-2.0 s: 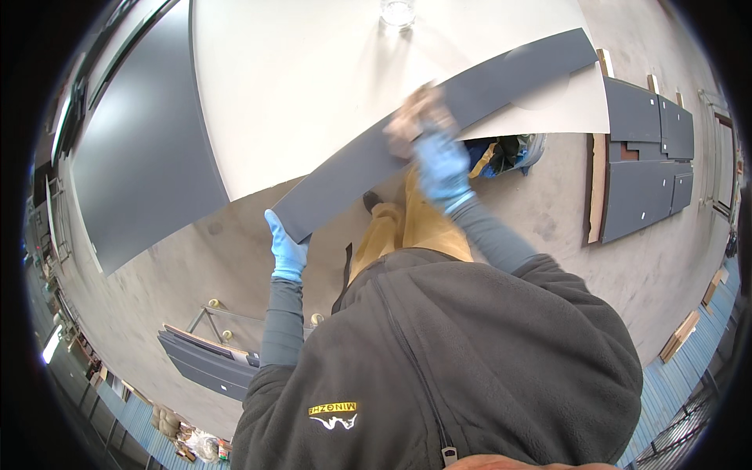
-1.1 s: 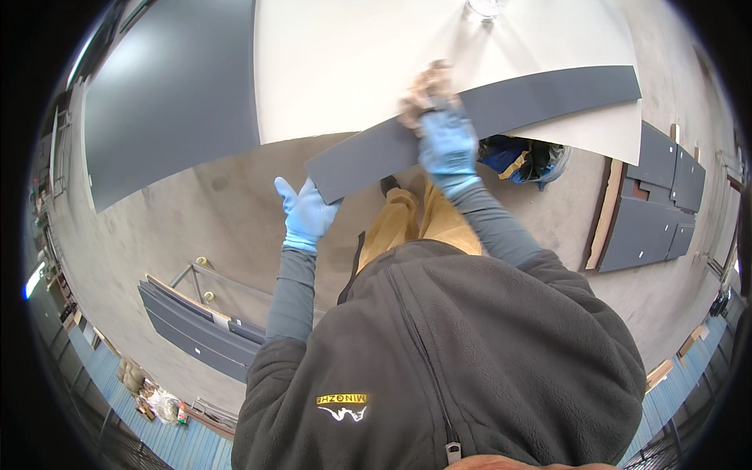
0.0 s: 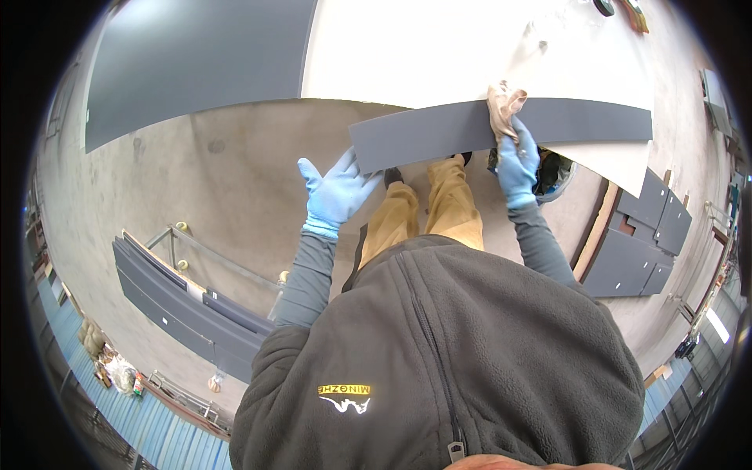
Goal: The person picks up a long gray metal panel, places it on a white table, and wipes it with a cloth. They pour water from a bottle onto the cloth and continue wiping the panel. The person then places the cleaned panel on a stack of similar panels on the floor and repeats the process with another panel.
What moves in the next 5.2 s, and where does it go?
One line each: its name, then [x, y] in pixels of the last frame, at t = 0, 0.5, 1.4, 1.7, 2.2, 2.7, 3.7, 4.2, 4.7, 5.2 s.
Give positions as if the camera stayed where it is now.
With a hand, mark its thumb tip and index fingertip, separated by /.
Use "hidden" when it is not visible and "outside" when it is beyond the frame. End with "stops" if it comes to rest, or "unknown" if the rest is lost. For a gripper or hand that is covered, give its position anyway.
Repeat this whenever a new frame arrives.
long narrow gray panel: [484, 123] [498, 126] [478, 129] [507, 123] [511, 119] [514, 121] [511, 123] [504, 123] [504, 123] [512, 120]
beige wiping cloth: [505, 108] [327, 160] [504, 110] [584, 109] [345, 120] [421, 115] [416, 100] [320, 148] [306, 188] [587, 118]
left hand: [295, 157]/[365, 145] [301, 169]/[343, 150] [319, 174]/[326, 168] [367, 148]/[379, 140] [313, 144]/[367, 137] [345, 135]/[384, 131] [331, 144]/[383, 134] [308, 163]/[343, 142] [296, 199]/[292, 184] [333, 146]/[362, 138]
right hand: [502, 134]/[505, 115] [349, 173]/[340, 160] [523, 119]/[522, 108] [564, 120]/[569, 112] [367, 161]/[354, 137] [447, 146]/[432, 127] [421, 136]/[417, 121] [334, 162]/[329, 153] [314, 191]/[306, 187] [574, 130]/[577, 118]

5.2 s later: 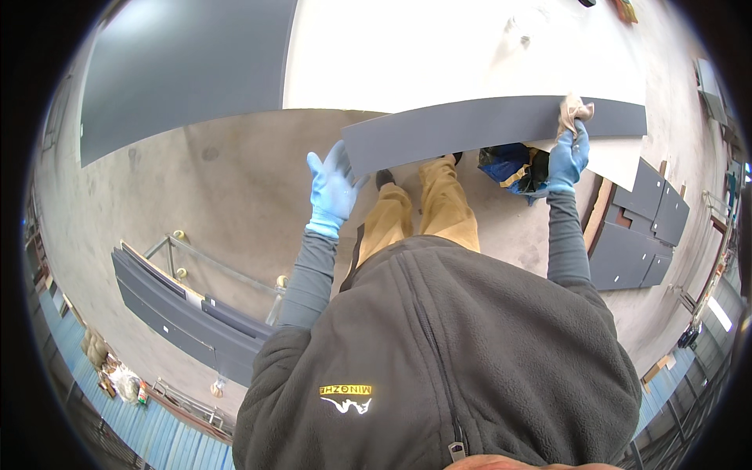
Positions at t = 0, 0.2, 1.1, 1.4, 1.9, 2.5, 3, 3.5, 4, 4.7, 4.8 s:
beige wiping cloth: [573, 114] [516, 107] [564, 103] [387, 107] [270, 190] [434, 163] [438, 155] [435, 153] [429, 152] [391, 101] [341, 124]
left hand: [316, 155]/[346, 145] [360, 157]/[372, 140] [292, 163]/[350, 140] [294, 165]/[355, 146] [265, 199]/[307, 165] [327, 158]/[345, 155] [346, 148]/[360, 147] [347, 149]/[359, 148] [345, 148]/[359, 148] [304, 153]/[366, 144] [301, 155]/[359, 146]
right hand: [560, 126]/[563, 114] [500, 132]/[499, 124] [548, 107]/[547, 101] [389, 143]/[384, 132] [304, 201]/[292, 184] [437, 147]/[442, 149] [434, 128]/[449, 129] [435, 127]/[445, 125] [430, 125]/[439, 127] [403, 139]/[395, 124] [359, 159]/[353, 146]

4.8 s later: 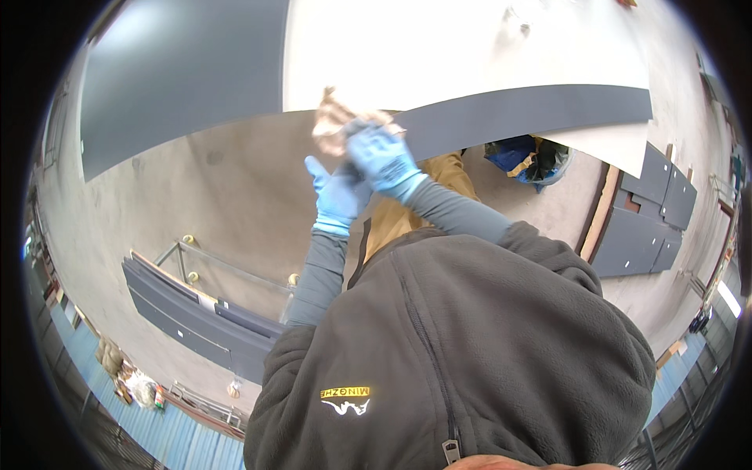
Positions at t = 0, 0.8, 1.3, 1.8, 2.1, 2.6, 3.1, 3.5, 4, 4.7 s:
long narrow gray panel: [496, 115] [536, 110] [547, 108] [546, 109] [551, 106] [554, 106] [595, 96] [619, 41] [580, 23] [598, 31]
beige wiping cloth: [343, 123] [637, 121] [585, 73] [547, 74] [589, 67] [587, 68] [576, 104] [451, 88] [663, 171] [658, 142]
left hand: [305, 157]/[363, 144] [346, 150]/[354, 144] [339, 153]/[345, 149] [341, 151]/[346, 147] [341, 151]/[345, 147] [341, 153]/[346, 149] [317, 137]/[332, 129] [121, 53]/[157, 35] unknown
right hand: [363, 157]/[356, 145] [623, 125]/[625, 119] [584, 98]/[583, 87] [561, 100]/[558, 86] [583, 92]/[593, 73] [565, 99]/[587, 73] [568, 141]/[578, 122] [463, 123]/[459, 91] [658, 162]/[656, 160] [648, 145]/[647, 143]

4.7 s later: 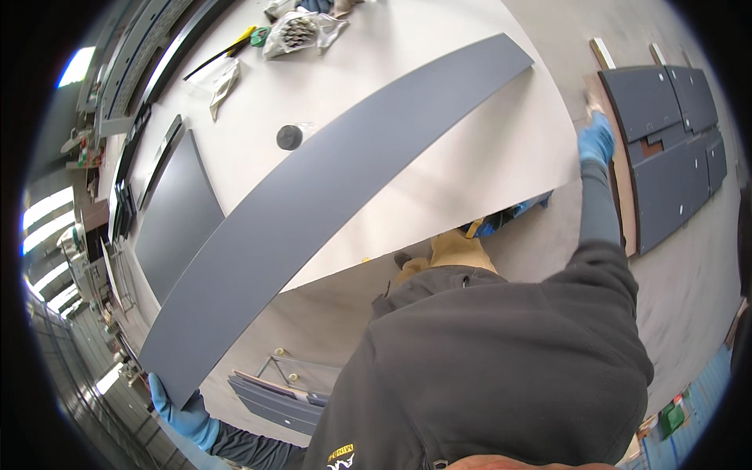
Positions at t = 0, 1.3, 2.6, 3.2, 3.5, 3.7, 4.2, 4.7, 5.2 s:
long narrow gray panel: [329, 176] [454, 214] [687, 306] [732, 303] hidden hidden [737, 293] hidden hidden
left hand: [164, 388]/[151, 372] [200, 380]/[209, 367] [737, 221]/[732, 196] [723, 318]/[722, 313] unknown
right hand: [584, 118]/[583, 115] [621, 114]/[623, 93] [642, 385]/[647, 386] [687, 343]/[684, 343] [705, 341]/[705, 338] [721, 337]/[723, 332] [736, 299]/[734, 300] unknown

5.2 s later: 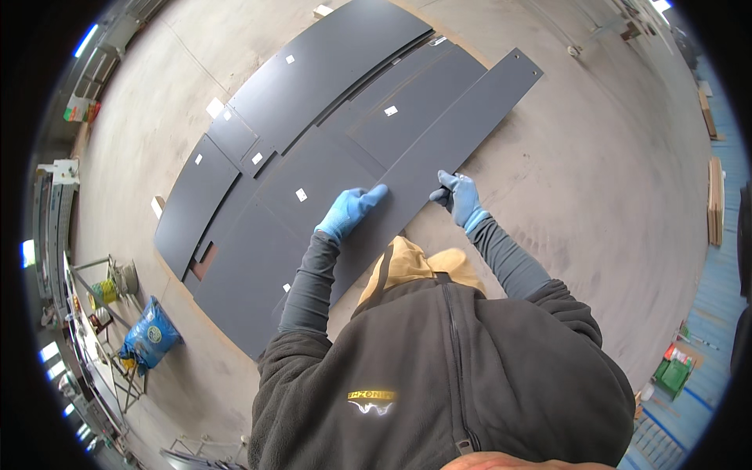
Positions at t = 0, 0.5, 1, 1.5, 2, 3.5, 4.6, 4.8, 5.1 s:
long narrow gray panel: [417, 176] [417, 99] [399, 79] [388, 78] [381, 78] [380, 73] stops
left hand: [372, 194]/[372, 189] [375, 181]/[359, 174] [435, 191]/[427, 192] [404, 157]/[397, 153] [397, 154]/[391, 153] [399, 152]/[393, 151] stops
right hand: [440, 170]/[442, 179] [438, 86]/[441, 90] [416, 71]/[416, 74] [401, 70]/[401, 71] [395, 72]/[394, 73] [397, 66]/[394, 67] stops

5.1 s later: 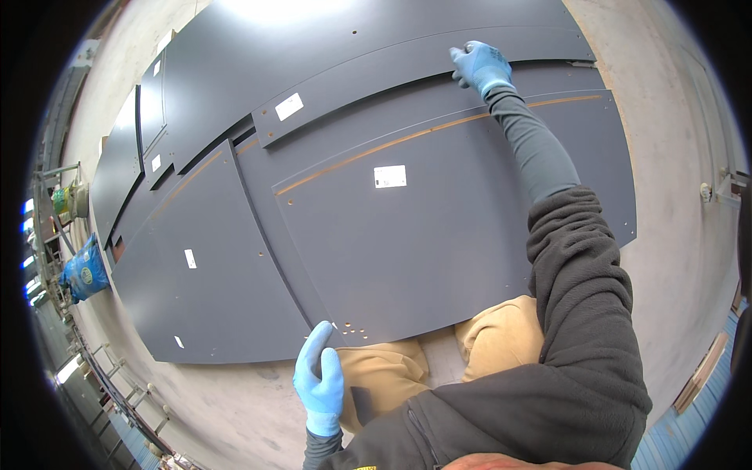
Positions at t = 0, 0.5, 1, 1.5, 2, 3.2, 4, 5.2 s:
left hand: [326, 353]/[323, 330] [344, 364]/[339, 343] [376, 406]/[370, 391] outside outside outside outside [158, 432]/[158, 431]
right hand: [456, 55]/[458, 61] [394, 146]/[395, 137] [443, 327]/[442, 313] [506, 439]/[504, 439] outside [255, 443]/[258, 430] [148, 417]/[149, 413] [120, 392]/[121, 390]

